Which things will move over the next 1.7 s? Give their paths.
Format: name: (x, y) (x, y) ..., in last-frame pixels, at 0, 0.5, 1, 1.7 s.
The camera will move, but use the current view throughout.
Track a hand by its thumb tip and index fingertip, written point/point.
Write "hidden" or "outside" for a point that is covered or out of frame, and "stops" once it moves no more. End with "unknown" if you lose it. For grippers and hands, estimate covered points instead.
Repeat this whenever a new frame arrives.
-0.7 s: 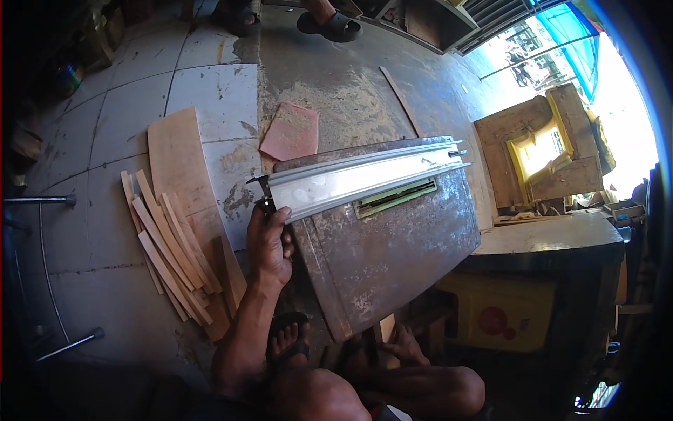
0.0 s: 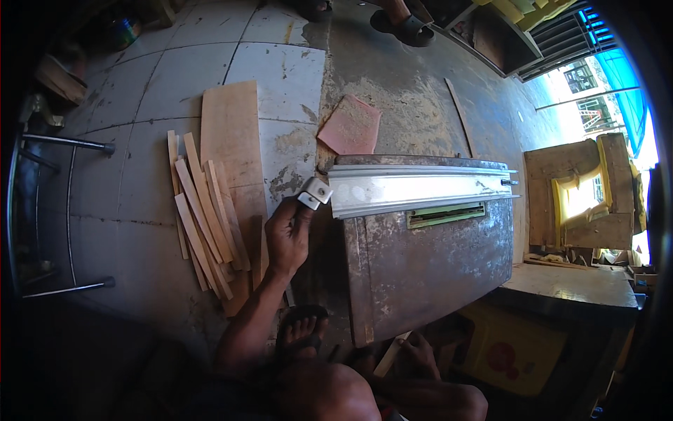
small metal clamp: (316, 194) (342, 193) (358, 185) (356, 197)
left hand: (308, 206)/(309, 202) (328, 205)/(331, 198) (338, 202)/(343, 196) (344, 205)/(338, 209)
right hand: (400, 342)/(407, 334) (403, 339)/(407, 333) (429, 346)/(429, 338) (426, 340)/(420, 328)

